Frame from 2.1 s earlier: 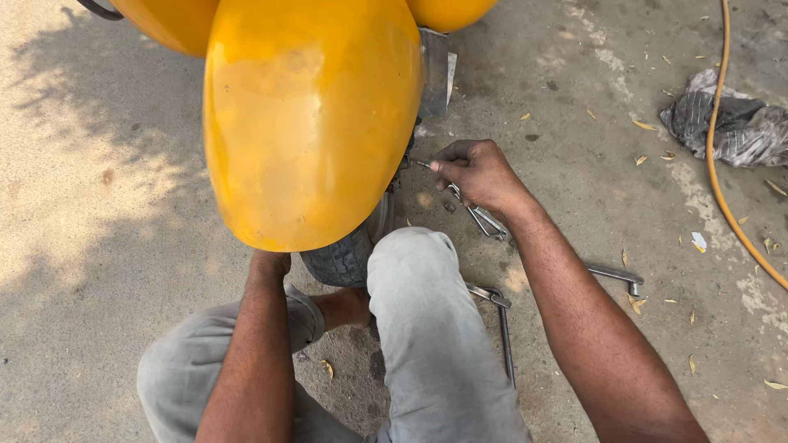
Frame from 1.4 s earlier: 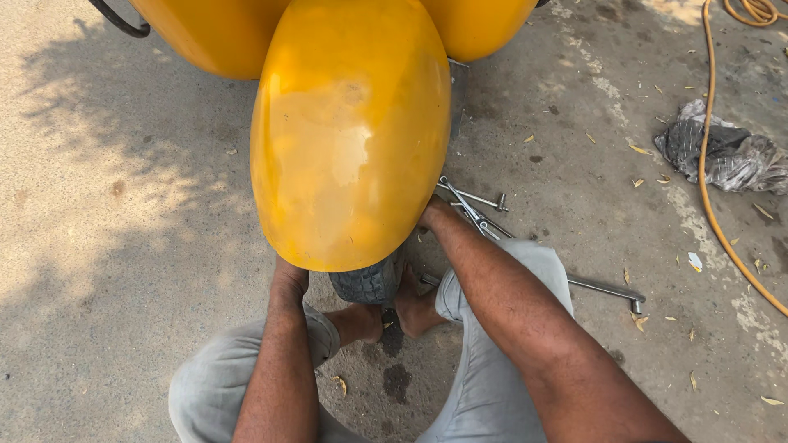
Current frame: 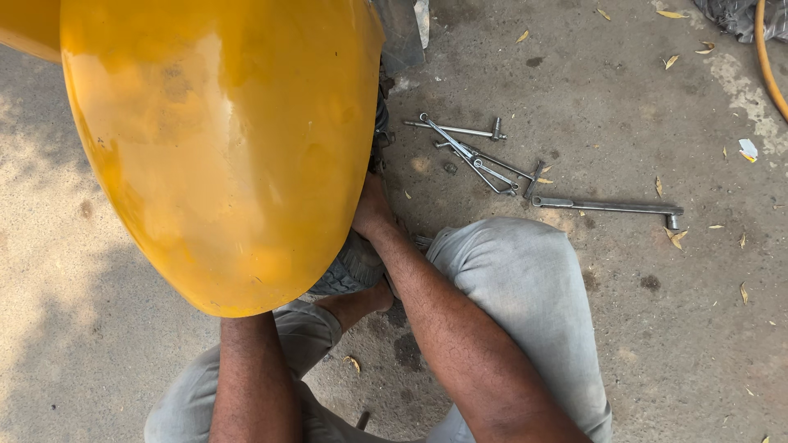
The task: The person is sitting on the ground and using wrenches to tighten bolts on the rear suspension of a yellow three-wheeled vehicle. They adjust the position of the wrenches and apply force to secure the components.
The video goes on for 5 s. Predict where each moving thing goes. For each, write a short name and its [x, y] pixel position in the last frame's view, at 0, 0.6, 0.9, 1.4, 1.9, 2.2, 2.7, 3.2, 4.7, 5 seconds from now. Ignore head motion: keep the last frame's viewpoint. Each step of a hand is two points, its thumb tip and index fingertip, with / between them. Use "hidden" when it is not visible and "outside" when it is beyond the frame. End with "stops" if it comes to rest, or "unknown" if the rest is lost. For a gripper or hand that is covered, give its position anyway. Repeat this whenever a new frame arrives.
wheel with black tyre: [348, 267] [351, 268] [360, 251] [361, 262] [366, 267] [366, 270] [365, 271] [367, 277] [369, 275] hidden
left hand: [242, 201]/[237, 191] [237, 201]/[233, 190] [233, 203]/[228, 193] [249, 211]/[245, 202] [276, 215]/[273, 205] [268, 221]/[264, 211] stops
right hand: [332, 185]/[338, 179] [332, 188]/[339, 181] [405, 174]/[405, 173] [393, 169]/[391, 157] [390, 173]/[388, 163] [394, 167]/[391, 167] [387, 163]/[390, 176] [393, 159]/[392, 186] [389, 162]/[387, 183] [390, 159]/[387, 175]

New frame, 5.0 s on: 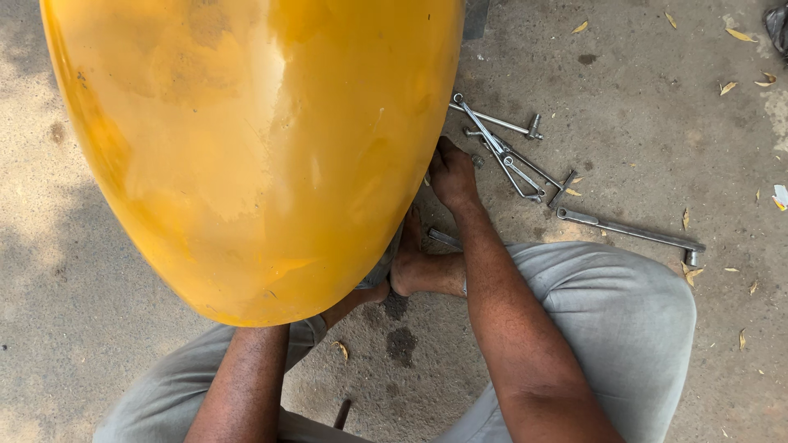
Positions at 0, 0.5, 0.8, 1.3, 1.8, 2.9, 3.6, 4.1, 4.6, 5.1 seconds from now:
steel nut with washer: [477, 161] [477, 161] [477, 161] [477, 161] hidden [481, 115] [263, 186] [303, 207] [324, 188] [299, 202]
wheel with black tyre: hidden hidden hidden hidden hidden hidden [279, 193] [301, 174] [274, 181] [303, 189]
yellow wheel fender: [252, 143] [252, 143] [252, 143] [252, 143] [252, 143] hidden [20, 202] [38, 215] stops
right hand: [430, 145]/[422, 161] [422, 151]/[421, 163] [430, 143]/[426, 166] [450, 138]/[435, 160] [486, 179]/[501, 167] [514, 106]/[499, 92] [220, 224]/[237, 186] [285, 225]/[278, 204] [289, 206]/[279, 186] [292, 153]/[305, 104]

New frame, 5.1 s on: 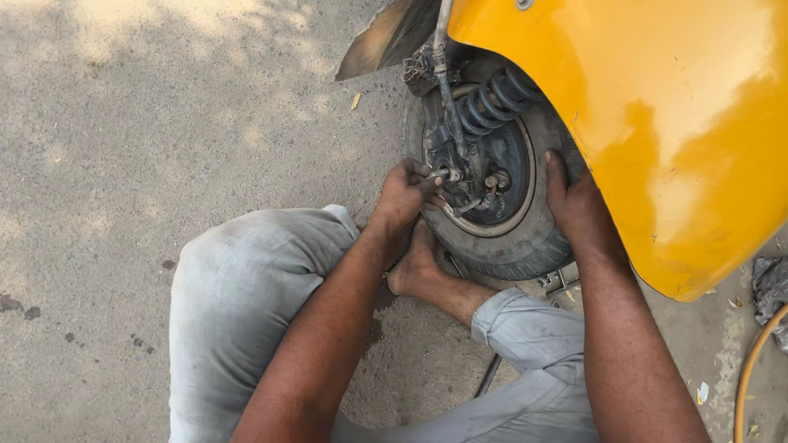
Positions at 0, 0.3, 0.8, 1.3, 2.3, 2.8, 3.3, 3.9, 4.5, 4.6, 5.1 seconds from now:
steel nut with washer: [437, 176] [428, 173] [447, 171] [448, 171] [450, 169] [452, 165] [454, 172] stops
wheel with black tyre: [490, 178] [494, 179] [503, 177] [506, 175] stops
left hand: [438, 180]/[430, 175] [441, 169]/[431, 172] [444, 176]/[435, 160] [453, 185]/[425, 177] [448, 174]/[428, 187] [450, 170]/[433, 183] [454, 172]/[436, 178] [454, 168]/[435, 178] [438, 177]/[433, 165] [443, 179]/[432, 166] [450, 182]/[430, 172]
right hand: [547, 157]/[598, 135] [544, 154]/[586, 131] [549, 146]/[576, 124] [553, 147]/[576, 124] [557, 144]/[573, 125] [554, 143]/[570, 129] [558, 144]/[571, 131] [560, 142]/[575, 130] [563, 143]/[580, 124] stops

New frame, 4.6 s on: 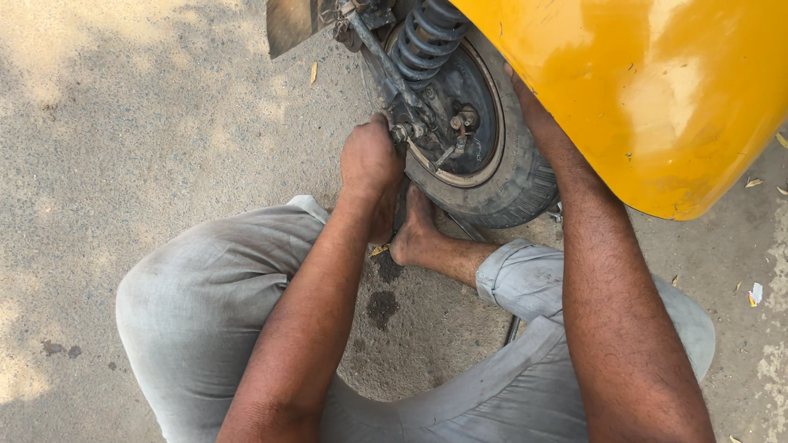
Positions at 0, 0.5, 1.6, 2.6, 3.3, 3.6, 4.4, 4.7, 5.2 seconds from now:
left hand: [402, 141]/[388, 130] [409, 143]/[386, 138] [396, 145]/[385, 136] [406, 146]/[386, 150] [400, 136]/[398, 153] [397, 134]/[400, 157] [408, 152]/[398, 138] [410, 133]/[409, 162] [414, 153]/[395, 143]
right hand: [511, 67]/[527, 46] [515, 69]/[524, 49] [508, 74]/[527, 41] [512, 63]/[540, 25] [511, 54]/[547, 14] [537, 27]/outside [539, 34]/outside stops

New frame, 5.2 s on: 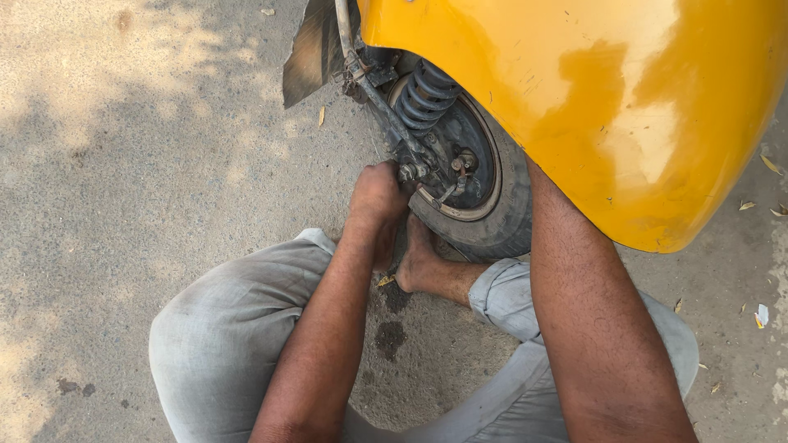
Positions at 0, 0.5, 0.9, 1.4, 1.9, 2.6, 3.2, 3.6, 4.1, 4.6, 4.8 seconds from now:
long flat-handled socket wrench: hidden hidden hidden hidden hidden hidden hidden hidden hidden [489, 263] [423, 257]
left hand: [415, 181]/[397, 171] [406, 179]/[400, 168] [410, 173]/[397, 176] [414, 177]/[397, 190] [418, 186]/[399, 184] [383, 223]/[383, 202] [385, 229]/[377, 222] [398, 235]/[390, 230] [452, 189]/[436, 168] [370, 133]/[412, 185] [397, 197]/[383, 207]
right hand: [522, 77]/[567, 33] [521, 84]/[570, 38] [518, 85]/[569, 36] [518, 83]/[572, 33] [473, 135]/[510, 79] [399, 207]/[378, 225] [460, 298]/[470, 295] [496, 356]/[503, 353] [598, 419]/[594, 412] [542, 354]/[559, 330] [451, 302]/[465, 291]

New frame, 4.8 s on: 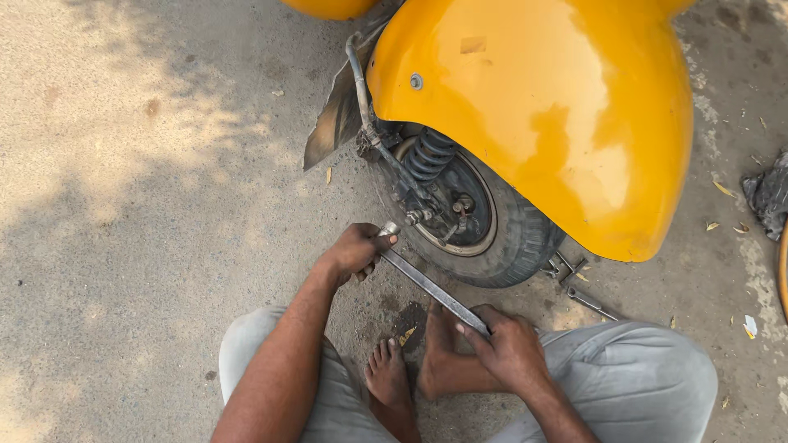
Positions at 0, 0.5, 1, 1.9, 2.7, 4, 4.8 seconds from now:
long flat-handled socket wrench: [431, 288] [437, 269] [438, 263] [403, 273] [410, 264] [426, 258] [404, 264]
left hand: [400, 237]/[388, 248] [400, 217]/[392, 234] [399, 213]/[396, 228] [402, 231]/[390, 217] [407, 219]/[395, 226] [406, 221]/[396, 233] [391, 234]/[384, 236]
right hand: [462, 326]/[473, 314] [481, 311]/[481, 294] [482, 310]/[479, 277] [414, 307]/[420, 296] [412, 287]/[422, 276] [428, 276]/[441, 265] [405, 289]/[417, 287]

